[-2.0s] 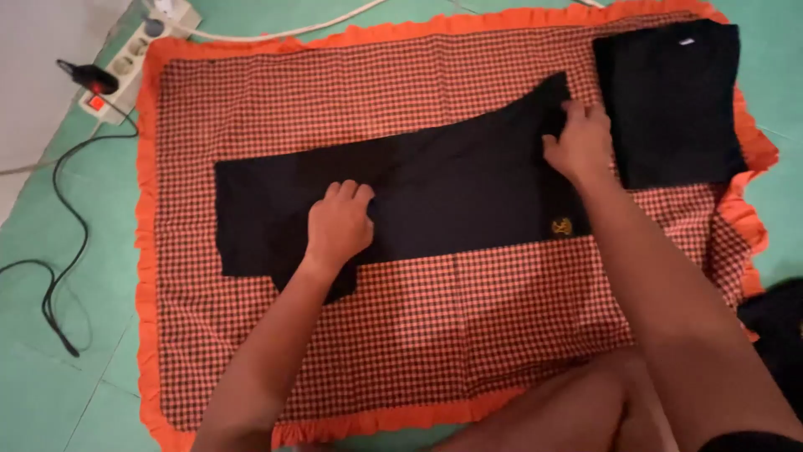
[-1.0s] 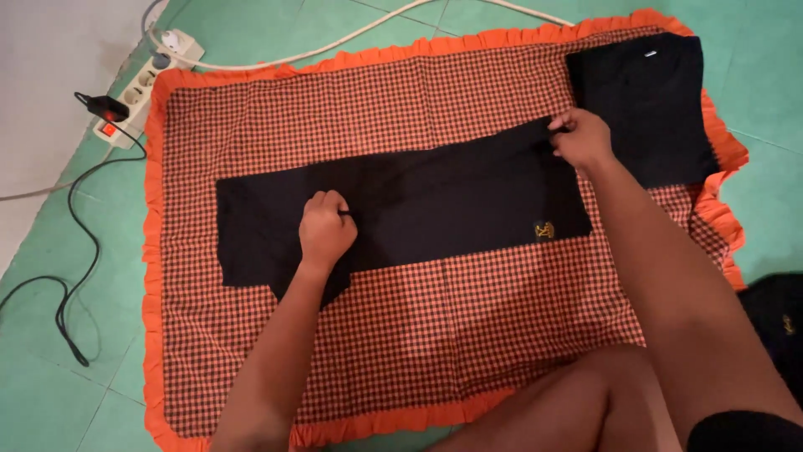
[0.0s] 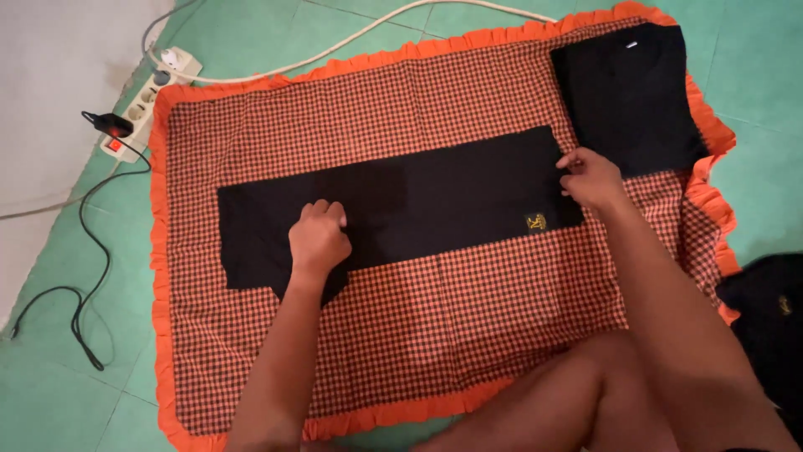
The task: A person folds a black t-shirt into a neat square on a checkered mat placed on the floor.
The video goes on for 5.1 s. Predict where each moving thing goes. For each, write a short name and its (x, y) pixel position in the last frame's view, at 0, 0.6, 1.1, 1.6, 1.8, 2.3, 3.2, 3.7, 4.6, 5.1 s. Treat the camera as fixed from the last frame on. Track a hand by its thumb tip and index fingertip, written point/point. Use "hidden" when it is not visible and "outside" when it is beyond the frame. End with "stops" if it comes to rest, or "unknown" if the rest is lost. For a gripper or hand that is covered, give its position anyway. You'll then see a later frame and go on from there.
black t-shirt with yellow hem label: (395, 208) (396, 212) (399, 210) (396, 210) (395, 210) (395, 211) (398, 209) (376, 215) (379, 212) (392, 216)
left hand: (330, 232)/(338, 228) (335, 237)/(340, 233) (333, 234)/(337, 231) (341, 233)/(345, 230) (340, 235)/(346, 233) (339, 242)/(345, 238) (218, 227)/(220, 218) (206, 227)/(200, 192) (229, 222)/(222, 195) (260, 278)/(256, 296)
right hand: (566, 181)/(559, 166) (547, 176)/(537, 161) (550, 167)/(547, 135) (560, 181)/(557, 149) (559, 183)/(554, 155) (555, 190)/(551, 161) (386, 278)/(378, 257) (297, 301)/(301, 298) (318, 267)/(328, 254) (338, 269)/(350, 265)

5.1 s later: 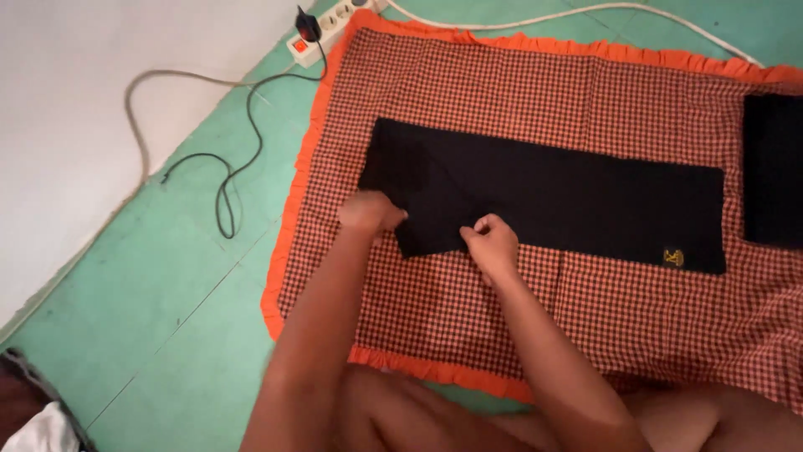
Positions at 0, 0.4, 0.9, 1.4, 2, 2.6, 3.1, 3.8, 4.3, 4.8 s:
left hand: (399, 212)/(385, 227) (407, 239)/(401, 250) (398, 245)/(400, 256) (384, 206)/(379, 206) (376, 129)/(390, 135) (427, 164)/(419, 128) (403, 172)/(401, 146) (379, 212)/(392, 195) (405, 241)/(401, 225) (405, 240)/(398, 226)
right hand: (463, 231)/(474, 232) (462, 237)/(465, 218) (476, 245)/(479, 242) (399, 268)/(415, 245) (395, 246)/(403, 249) (429, 205)/(441, 179) (419, 249)/(447, 188) (403, 276)/(403, 275) (467, 240)/(489, 232) (468, 251)/(488, 230)

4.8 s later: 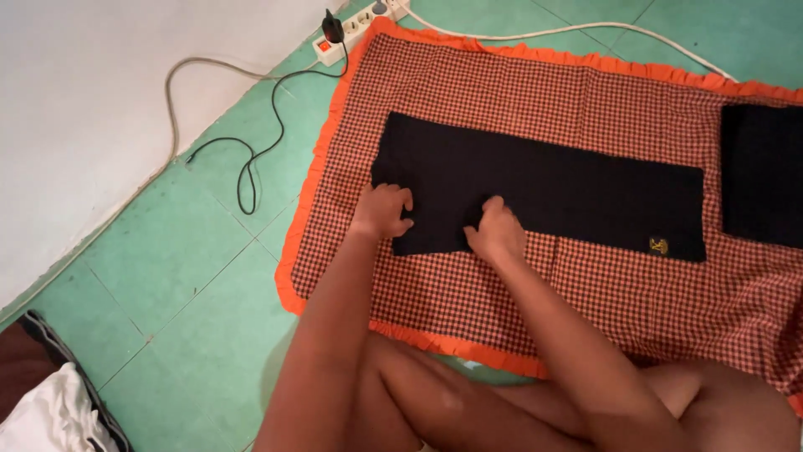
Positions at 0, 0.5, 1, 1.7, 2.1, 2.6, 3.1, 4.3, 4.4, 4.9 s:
left hand: (412, 221)/(406, 208) (422, 157)/(405, 125) (429, 195)/(427, 164) (386, 212)/(412, 183) (394, 208)/(412, 181) (431, 219)/(427, 204) (483, 204)/(497, 182) (409, 229)/(399, 210) (406, 234)/(391, 223) (403, 227)/(399, 237)
right hand: (470, 230)/(488, 212) (417, 242)/(436, 187) (417, 253)/(425, 200) (394, 255)/(399, 246) (396, 254)/(400, 253) (462, 243)/(467, 226) (673, 230)/(675, 211) (536, 231)/(536, 220) (486, 240)/(489, 225) (464, 233)/(472, 220)

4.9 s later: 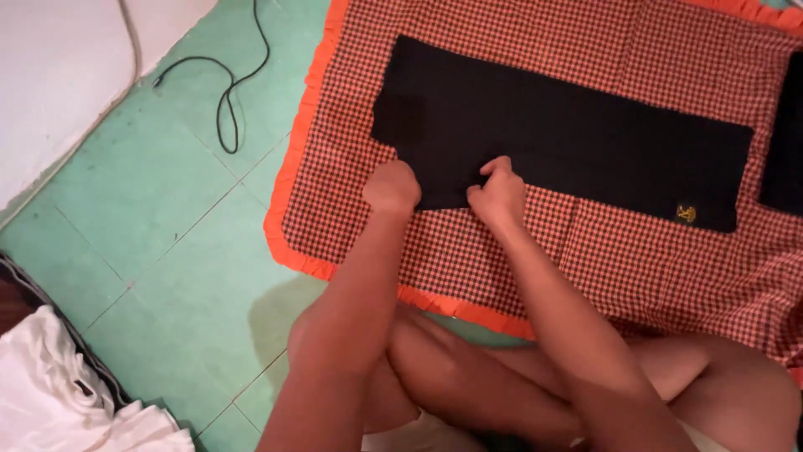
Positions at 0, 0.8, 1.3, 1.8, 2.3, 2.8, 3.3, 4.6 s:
left hand: (408, 176)/(402, 188) (414, 172)/(418, 169) (413, 127)/(432, 112) (432, 86)/(426, 84) (426, 53)/(424, 64) (427, 68)/(415, 68) (422, 78)/(406, 73) (456, 99)/(431, 47)
right hand: (476, 188)/(487, 173) (431, 198)/(439, 175) (500, 149)/(496, 136) (508, 91)/(510, 91) (490, 114)/(505, 65) (487, 114)/(498, 71) (487, 114)/(497, 74) (466, 124)/(493, 81)

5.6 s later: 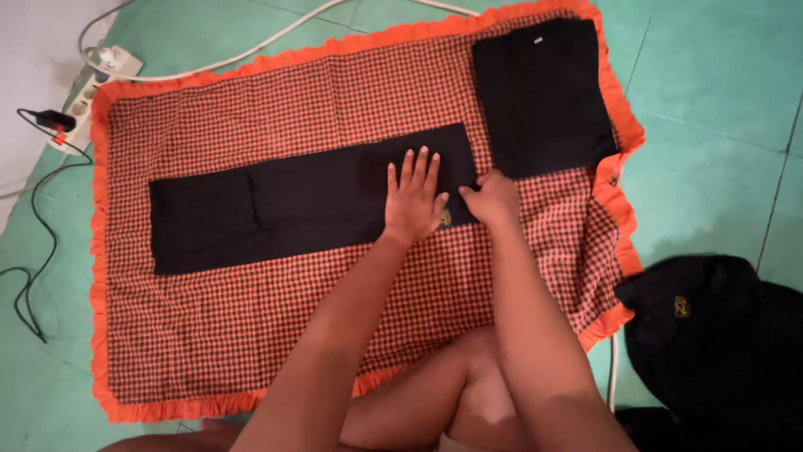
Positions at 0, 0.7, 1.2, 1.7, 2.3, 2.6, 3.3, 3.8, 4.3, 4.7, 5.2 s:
black t-shirt with yellow hem label: (316, 201) (317, 204) (317, 201) (316, 203) (308, 206) (303, 207) (299, 205) stops
left hand: (446, 195)/(436, 156) (454, 176)/(449, 143) (447, 142)/(443, 142) (449, 154)/(433, 153) (430, 164)/(403, 161) (416, 177)/(385, 159) (384, 150)/(372, 154) (383, 182)/(364, 159) (390, 211)/(383, 182) (378, 172)/(361, 166) (377, 153)/(369, 163)
right hand: (463, 187)/(480, 182) (460, 187)/(459, 168) (457, 186)/(449, 154) (429, 200)/(417, 163) (395, 209)/(386, 173) (383, 217)/(379, 185) (435, 185)/(428, 171) (407, 202)/(405, 190) (420, 194)/(417, 177) stops

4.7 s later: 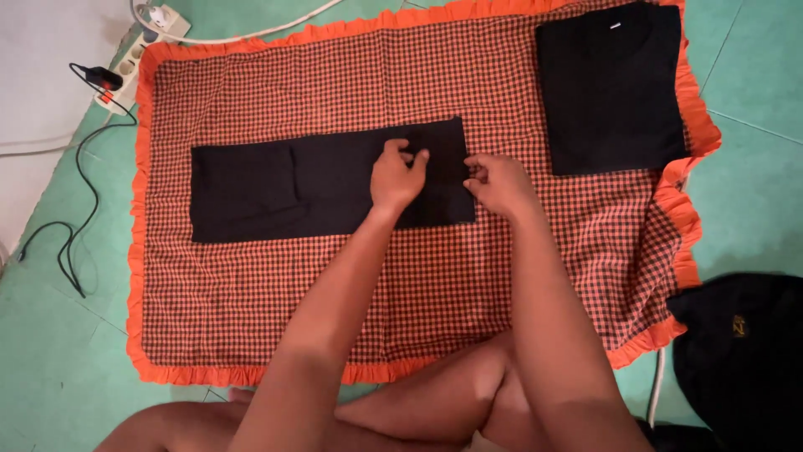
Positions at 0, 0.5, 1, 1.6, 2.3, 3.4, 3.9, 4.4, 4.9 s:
left hand: (426, 154)/(406, 147) (424, 134)/(414, 144) (434, 139)/(412, 133) (442, 153)/(431, 119) (450, 219)/(426, 156) (459, 169)/(460, 129) (460, 216)/(428, 159) (453, 213)/(414, 164) (425, 215)/(417, 173)
right hand: (468, 185)/(465, 164) (468, 184)/(464, 164) (451, 209)/(456, 157) (446, 217)/(459, 152) (461, 217)/(464, 154) (460, 217)/(465, 170) (463, 164)/(478, 119) (446, 131)/(441, 99) (447, 128)/(437, 105)

